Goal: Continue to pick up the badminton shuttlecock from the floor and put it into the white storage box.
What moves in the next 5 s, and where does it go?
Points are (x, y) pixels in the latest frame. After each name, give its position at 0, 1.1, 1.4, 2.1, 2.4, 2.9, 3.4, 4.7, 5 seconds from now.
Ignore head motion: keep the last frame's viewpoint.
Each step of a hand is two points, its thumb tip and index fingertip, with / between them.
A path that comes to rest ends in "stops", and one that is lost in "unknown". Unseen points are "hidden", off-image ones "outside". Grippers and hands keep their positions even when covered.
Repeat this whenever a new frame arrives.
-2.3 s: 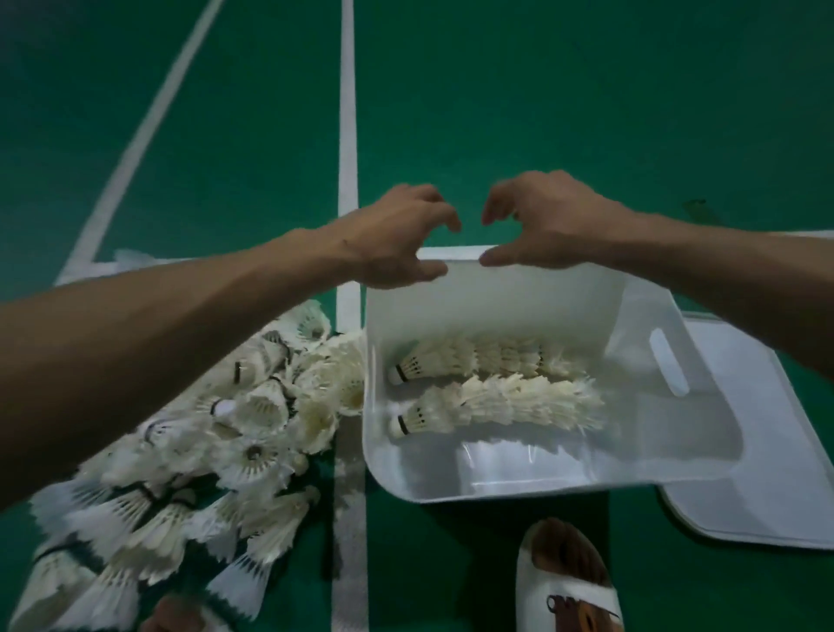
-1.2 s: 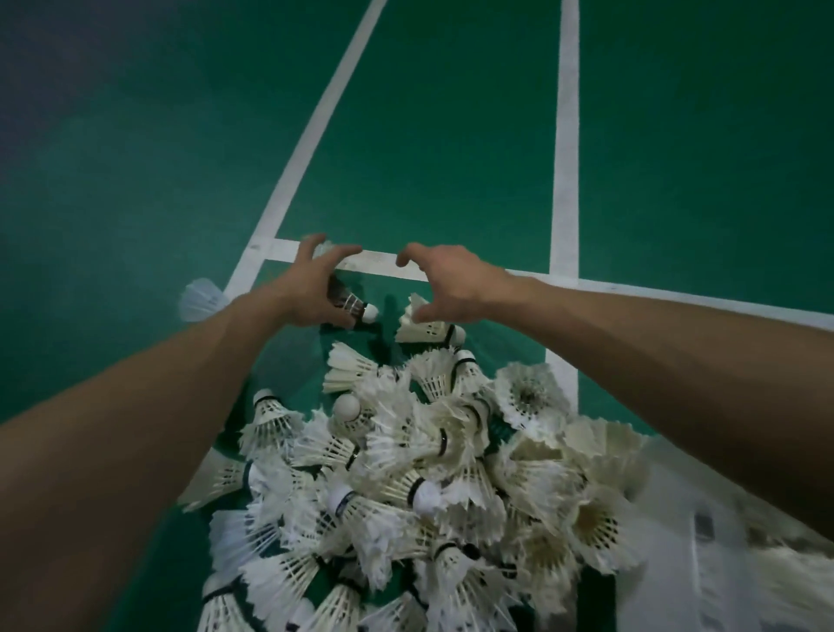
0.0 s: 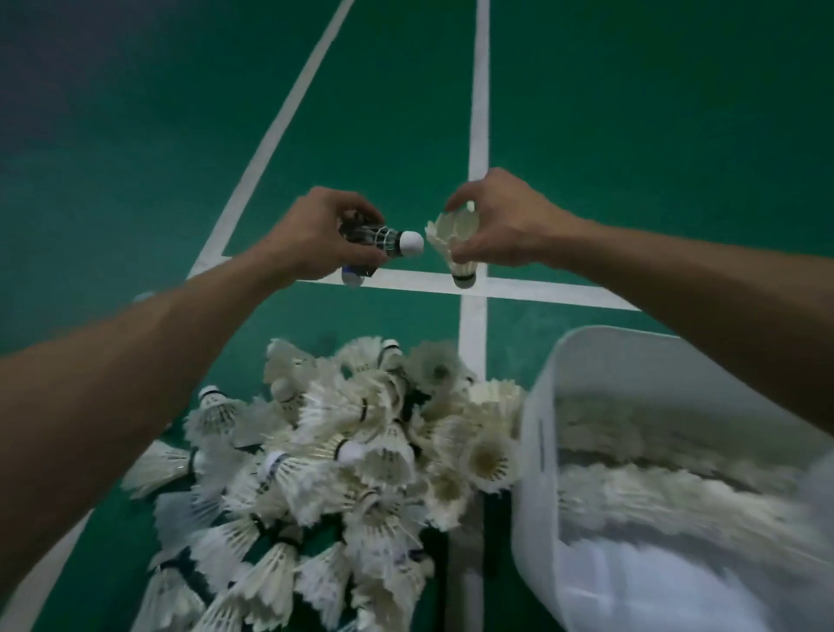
black feather shuttlecock: (383, 240) (689, 378) (661, 385) (646, 417) (622, 447) (678, 500) (707, 529) (628, 585) (628, 585)
white feather shuttlecock: (455, 244) (623, 557) (570, 573) (580, 578) (590, 581) stops
blue-banded plastic shuttlecock: (353, 270) hidden hidden hidden hidden (647, 453) (631, 446) (639, 505) (707, 564)
left hand: (385, 261)/(383, 227) (685, 401)/(701, 339) (653, 405)/(678, 349) (646, 441)/(676, 386) (627, 465)/(664, 418) (640, 464)/(692, 419) (631, 446)/(667, 445) (638, 499)/(704, 493) (692, 560)/(764, 549)
right hand: (447, 246)/(445, 207) (640, 587)/(613, 510) (593, 599)/(586, 535) (592, 594)/(579, 529) (668, 549)/(649, 490) (687, 532)/(674, 423) (692, 563)/(659, 483) (697, 578)/(666, 492) (721, 611)/(675, 480)

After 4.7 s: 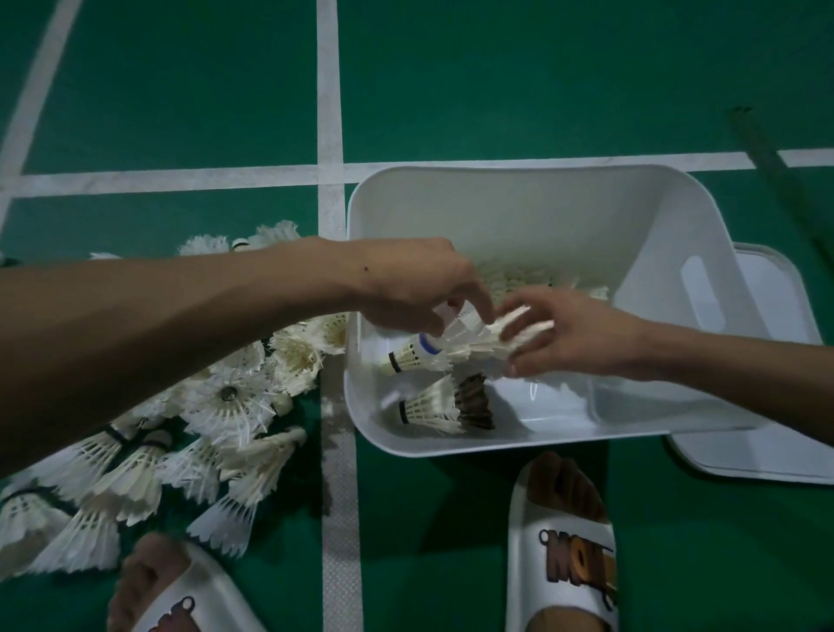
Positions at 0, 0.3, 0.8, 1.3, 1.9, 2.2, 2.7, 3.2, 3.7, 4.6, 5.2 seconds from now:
blue-banded plastic shuttlecock: (450, 330) (500, 362) (544, 379) (501, 387) (485, 401) (494, 404) stops
white feather shuttlecock: hidden (276, 250) (276, 250) (276, 250) (276, 250) (276, 250) (276, 250) (276, 250) (276, 250) (268, 256) (296, 209)
left hand: (449, 325)/(505, 309) (490, 363)/(546, 341) (446, 392)/(503, 369) (445, 382)/(491, 391) (441, 377)/(474, 386) (437, 385)/(476, 388) (472, 263)/(491, 257) (243, 202)/(249, 176) (236, 274)/(248, 227) (234, 264)/(261, 234) (241, 278)/(259, 253)
right hand: (499, 378)/(484, 320) (511, 395)/(483, 304) (540, 406)/(521, 361) (500, 412)/(496, 366) (478, 423)/(482, 401) (497, 432)/(469, 365) (486, 289)/(487, 268) (307, 127)/(310, 119) (264, 273)/(233, 234) (276, 294)/(247, 239) (290, 235)/(273, 202)

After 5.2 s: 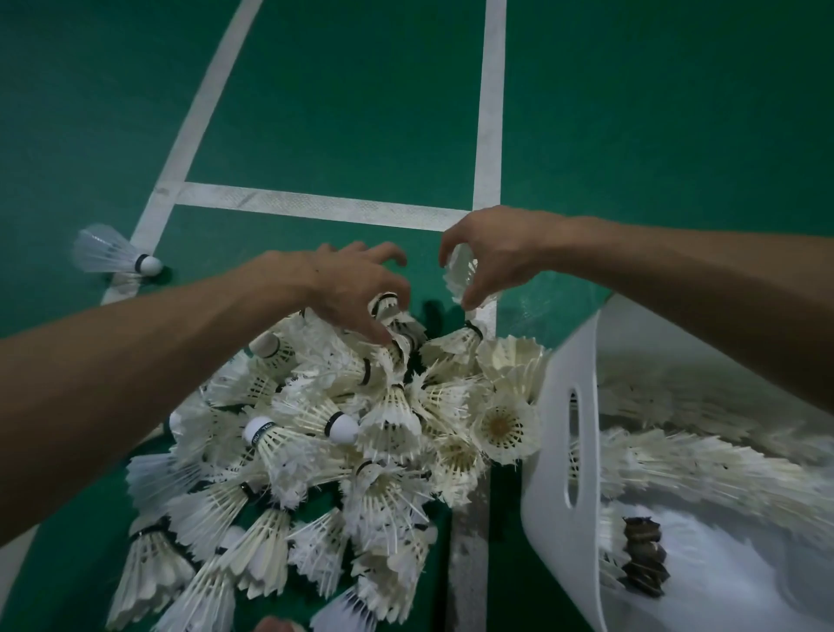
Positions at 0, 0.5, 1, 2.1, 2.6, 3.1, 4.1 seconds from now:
white feather shuttlecock: (463, 274) (473, 266) (479, 265) (602, 243) outside outside (708, 579)
bunch of white shuttlecocks: (339, 362) (339, 362) (376, 381) (391, 314) (764, 383) (742, 481) (688, 487)
left hand: (394, 341)/(409, 310) (409, 335)/(423, 320) (435, 387)/(452, 356) (408, 326)/(444, 276) (763, 391)/outside (727, 497)/(799, 491) (683, 505)/(745, 503)
right hand: (457, 306)/(437, 260) (461, 295)/(446, 250) (463, 294)/(451, 249) (541, 304)/(573, 197) outside (827, 555)/outside (713, 601)/(690, 529)

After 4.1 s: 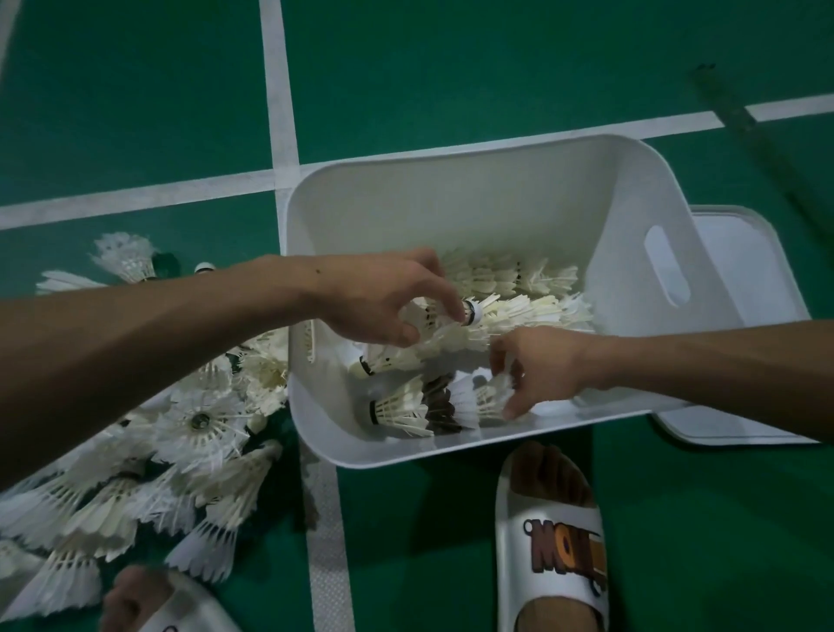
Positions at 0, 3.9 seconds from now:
bunch of white shuttlecocks: (427, 322) (436, 350)
left hand: (424, 337)/(472, 320) (447, 353)/(474, 338)
right hand: (501, 414)/(490, 370) (527, 376)/(511, 331)

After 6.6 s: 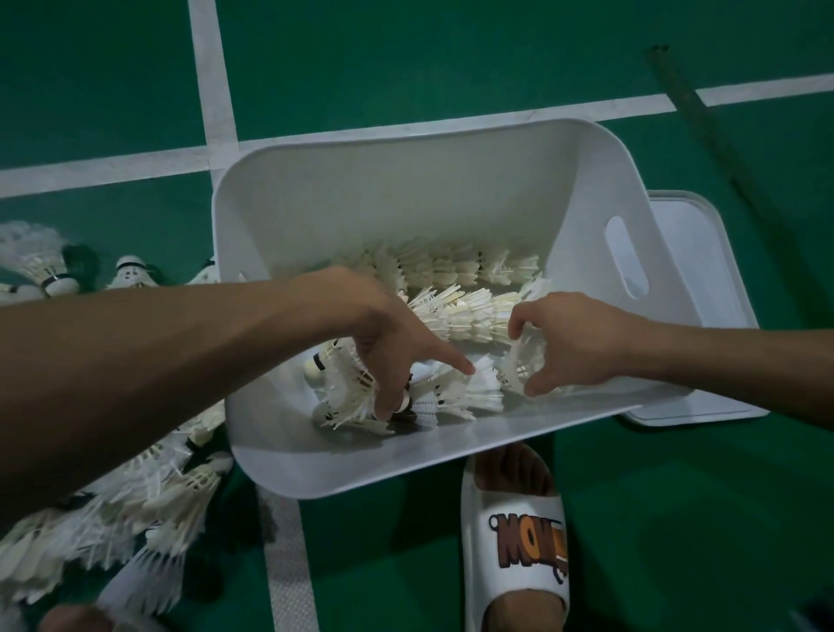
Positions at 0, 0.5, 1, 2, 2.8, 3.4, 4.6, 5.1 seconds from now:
bunch of white shuttlecocks: hidden hidden (346, 386) (488, 348) (550, 352) (552, 347) (532, 359) (509, 373)
white feather shuttlecock: (523, 361) (521, 375) (516, 370) hidden hidden hidden (480, 380) (480, 380)
right hand: (521, 384)/(507, 335) (508, 399)/(523, 363) (525, 390)/(519, 349) (535, 385)/(519, 334) (579, 369)/(539, 325) (573, 359)/(545, 306) (545, 386)/(514, 323) (524, 403)/(478, 345)

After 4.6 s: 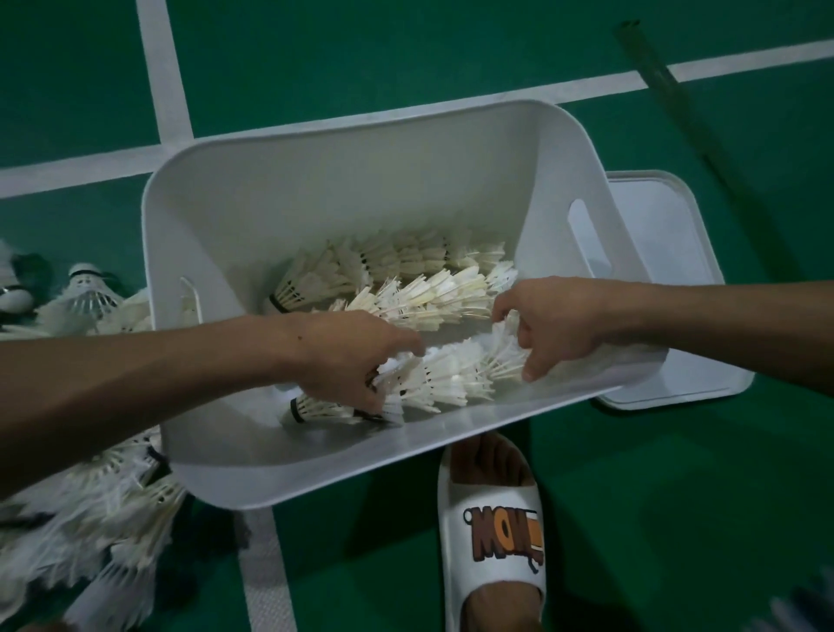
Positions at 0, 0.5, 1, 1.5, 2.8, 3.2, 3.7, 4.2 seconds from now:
bunch of white shuttlecocks: (503, 349) (481, 365) (472, 373) (479, 365) stops
cream feather shuttlecock: hidden hidden hidden hidden (194, 280) (180, 264) (95, 197) (41, 179)
white feather shuttlecock: hidden hidden hidden hidden (129, 324) (87, 316) (116, 328) (55, 295)
left hand: (389, 400)/(432, 346) (393, 393)/(438, 347) (407, 398)/(447, 341) (396, 363)/(419, 314) (125, 300)/(138, 260) (70, 282)/(91, 241) (137, 376)/(154, 278) (91, 315)/(52, 202)
right hand: (516, 377)/(485, 313) (495, 394)/(449, 337) (497, 400)/(448, 353) (482, 367)/(461, 312) (165, 299)/(128, 250) (152, 283)/(123, 252) (76, 219)/(72, 190) (26, 221)/(20, 159)

